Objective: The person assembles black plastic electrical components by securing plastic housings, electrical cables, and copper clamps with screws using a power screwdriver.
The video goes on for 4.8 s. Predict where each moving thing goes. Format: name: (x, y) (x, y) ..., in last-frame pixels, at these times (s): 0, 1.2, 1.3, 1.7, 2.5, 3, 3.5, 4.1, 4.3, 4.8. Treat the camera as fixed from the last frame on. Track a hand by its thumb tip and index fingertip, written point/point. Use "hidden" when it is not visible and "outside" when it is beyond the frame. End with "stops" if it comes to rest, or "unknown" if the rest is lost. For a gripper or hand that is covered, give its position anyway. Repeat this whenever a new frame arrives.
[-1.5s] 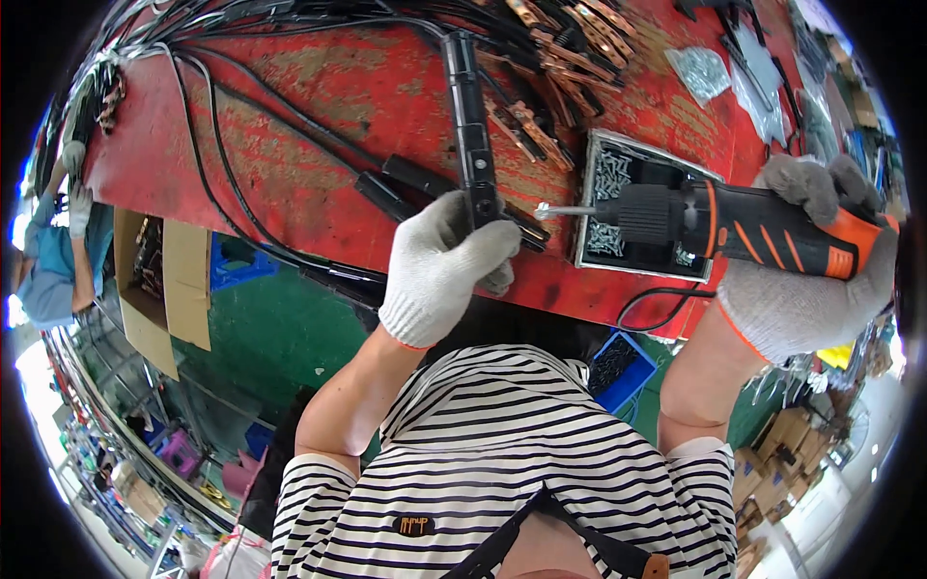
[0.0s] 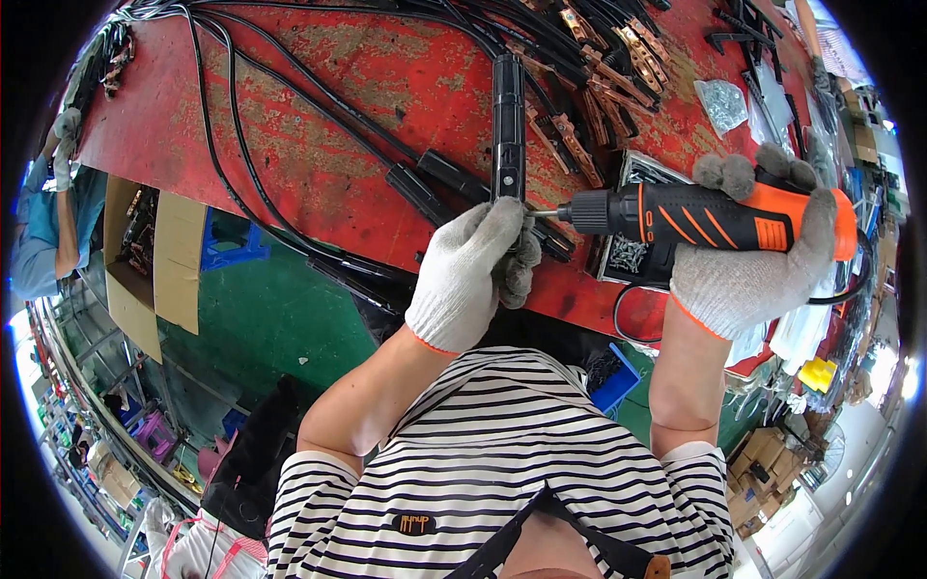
orange and black power screwdriver: (710, 219) (696, 236) (692, 234) (681, 253) (792, 274) (787, 259) (618, 189) (604, 160) (643, 161) (602, 216)
black electrode holder with cable: (508, 145) (508, 152) (508, 148) (495, 156) (514, 209) (502, 205) stops
black electrode holder with cable: hidden hidden hidden hidden hidden outside outside outside outside (379, 38)
left hand: (503, 200)/(526, 223) (531, 247)/(530, 249) (532, 246)/(530, 246) (522, 246)/(522, 249) (509, 193)/(499, 166) outside outside outside outside outside/(388, 0)
right hand: (826, 211)/(793, 165) (850, 232)/(789, 150) (848, 239)/(783, 156) (830, 335)/(783, 210) (847, 305)/(847, 247) (824, 270)/(817, 220) (582, 206)/(572, 165) (548, 172)/(547, 127) (608, 125)/(584, 99) (615, 179)/(506, 158)

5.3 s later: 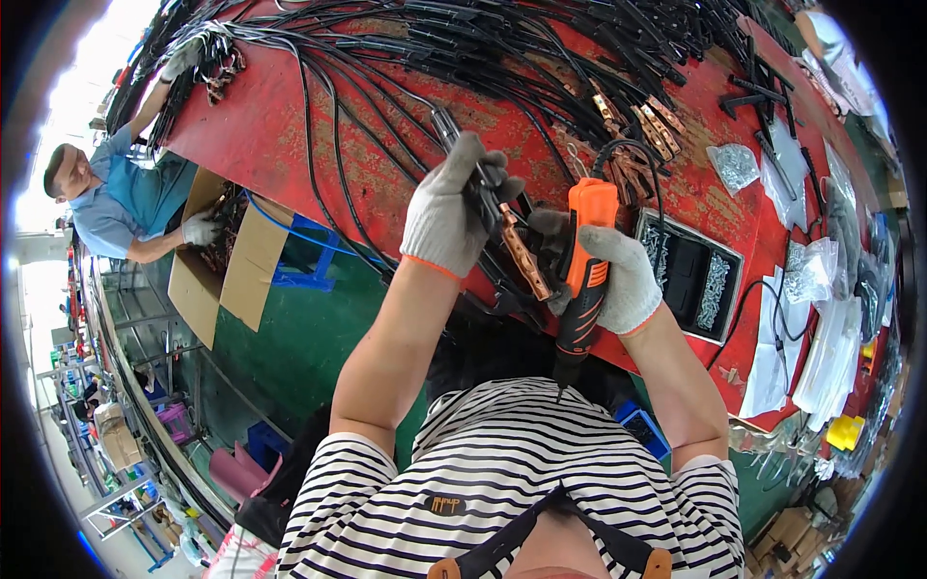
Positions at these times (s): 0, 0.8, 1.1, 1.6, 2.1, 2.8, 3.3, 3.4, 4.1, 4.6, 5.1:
orange and black power screwdriver: (585, 275) (590, 267) (584, 257) (584, 258) (576, 267) (547, 187) (542, 225) (533, 240) (528, 219) (555, 215) (769, 251)
black electrode holder with cable: (471, 171) (498, 188) (507, 189) (515, 194) (502, 205) (496, 199) (475, 188) (468, 187) (485, 187) (477, 173) (498, 170)
left hand: (455, 136)/(482, 153) (513, 180)/(517, 194) (518, 177)/(525, 194) (515, 201)/(545, 219) (484, 208)/(536, 227) (510, 248)/(490, 225) (487, 221)/(475, 214) (457, 207)/(470, 210) (499, 281)/(502, 262) (488, 265)/(493, 259) (494, 256)/(504, 251)
right hand: (582, 232)/(541, 218) (572, 239)/(547, 216) (564, 232)/(545, 213) (559, 235)/(549, 214) (536, 256)/(536, 244) (503, 162)/(496, 141) (510, 198)/(506, 192) (506, 219)/(503, 213) (494, 208)/(492, 196) (528, 184)/(525, 163) (827, 217)/(799, 189)

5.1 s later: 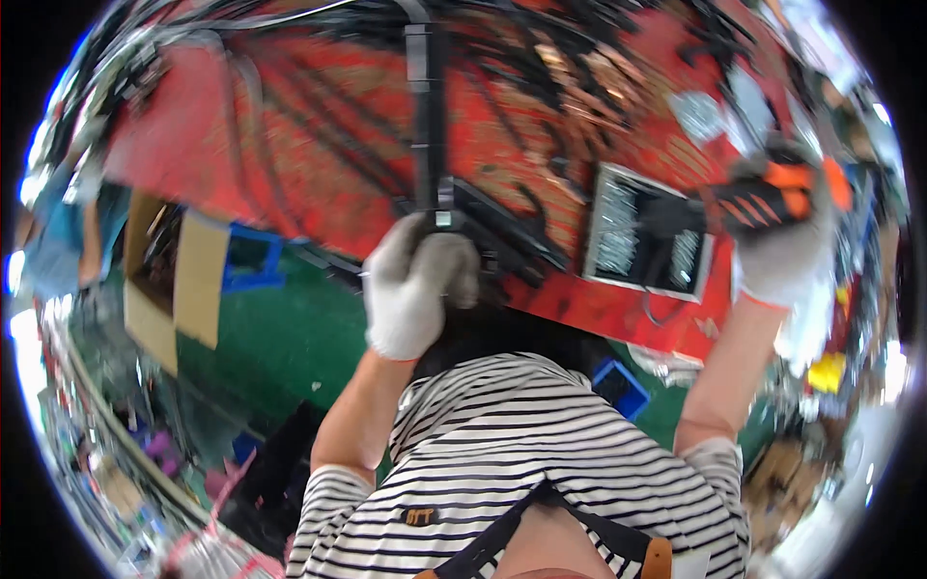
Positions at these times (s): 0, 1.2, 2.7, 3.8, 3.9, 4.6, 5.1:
orange and black power screwdriver: (746, 203) (775, 280) (780, 281) (643, 194) (636, 192) (583, 189) (549, 185)
black electrode holder with cable: (429, 138) (455, 119) (465, 126) (473, 136) (474, 136) (476, 138) (480, 144)
left hand: (436, 235)/(447, 227) (456, 191)/(464, 192) (460, 193)/(467, 193) (496, 220)/(493, 221) stops
right hand: (809, 169)/(776, 138) (802, 276)/(809, 257) (813, 275)/(818, 257) (678, 68)/(718, 46) (665, 50)/(699, 30) (765, 157)/(690, 73) (640, 217)/(598, 98)

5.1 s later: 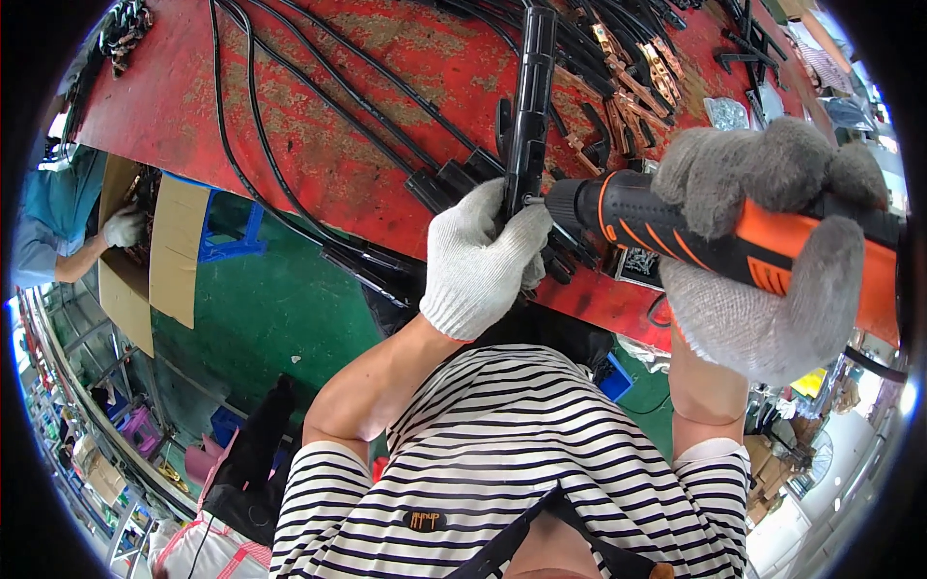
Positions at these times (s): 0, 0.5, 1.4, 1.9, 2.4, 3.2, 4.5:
orange and black power screwdriver: (731, 239) (809, 262) (772, 250) (775, 244) (773, 245) (778, 245) (717, 182)
black electrode holder with cable: (530, 123) (508, 135) (517, 121) (515, 116) (502, 123) (503, 124) (513, 110)
left hand: (540, 209)/(536, 208) (505, 172)/(510, 196) (520, 177)/(521, 190) (520, 173)/(521, 191) (512, 171)/(495, 180) (501, 173)/(504, 152) (541, 183)/(503, 155)
right hand: (824, 317)/(807, 169) (876, 333)/(888, 251) (792, 242)/(802, 212) (799, 238)/(806, 207) (803, 239)/(807, 207) (811, 240)/(814, 208) (880, 229)/(846, 140)

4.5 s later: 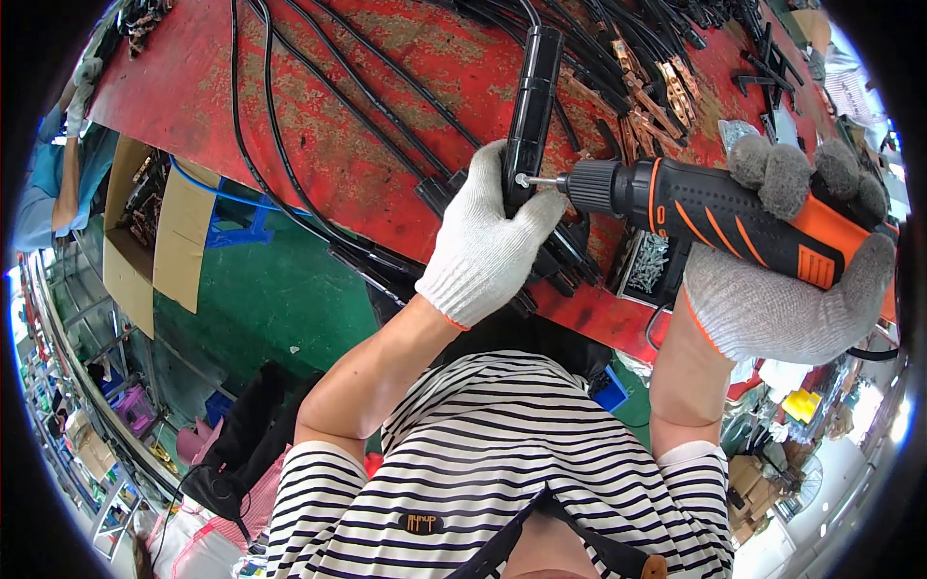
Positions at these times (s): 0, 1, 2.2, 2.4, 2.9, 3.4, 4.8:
orange and black power screwdriver: (729, 217) (732, 222) (739, 228) (734, 227) (747, 257) (739, 202) (777, 231)
black electrode holder with cable: (532, 123) (537, 125) (527, 128) (521, 125) (524, 130) (527, 142) (506, 144)
left hand: (554, 199)/(518, 166) (548, 194)/(505, 148) (521, 177)/(510, 153) (506, 166)/(506, 149) (509, 163)/(516, 151) (491, 154)/(517, 155) (466, 163)/(501, 169)
right hand: (883, 278)/(859, 188) (864, 259)/(845, 158) (865, 255)/(851, 145) (859, 244)/(847, 141) (848, 339)/(857, 154) (836, 241)/(823, 76) unknown

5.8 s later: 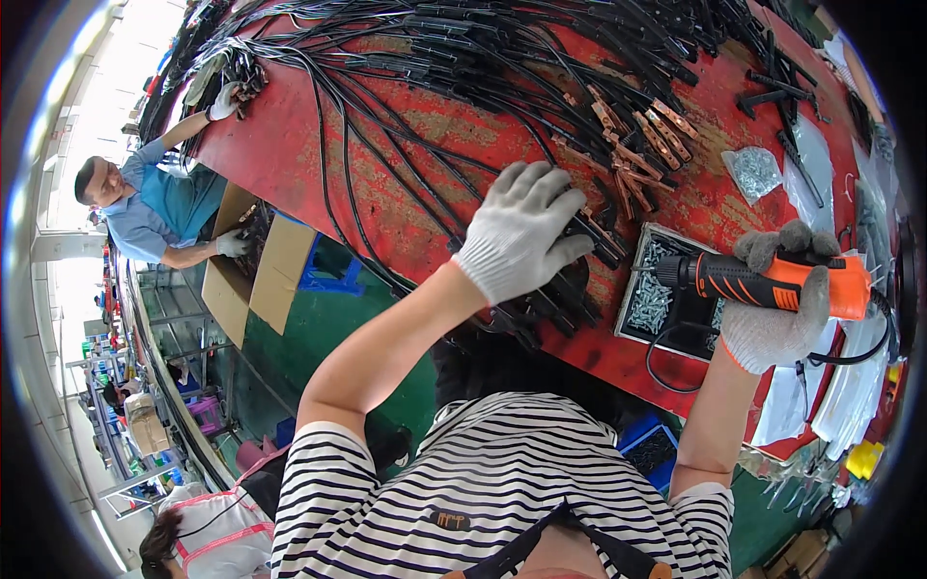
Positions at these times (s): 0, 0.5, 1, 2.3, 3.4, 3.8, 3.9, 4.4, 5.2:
orange and black power screwdriver: (763, 282) (765, 272) (731, 242) (630, 272) (599, 294) (582, 295) (581, 291) (564, 298) (537, 258)
black electrode holder with cable: (461, 90) (461, 90) (475, 78) (430, 100) (476, 204) (488, 222) (491, 227) (481, 238) (464, 232)
left hand: (580, 243)/(576, 199) (470, 92)/(462, 101) (482, 57)/(481, 64) (482, 54)/(503, 74) (488, 162)/(510, 188) (497, 175)/(520, 197) (498, 181)/(524, 201) (483, 190)/(527, 213) (496, 242)/(494, 228)
right hand: (820, 282)/(819, 235) (807, 265)/(805, 219) (741, 225)/(742, 175) (639, 278)/(596, 210) (583, 273)/(560, 228) (544, 292)/(545, 260) (538, 295)/(545, 266) (518, 320)/(528, 255) (502, 227)/(503, 207)

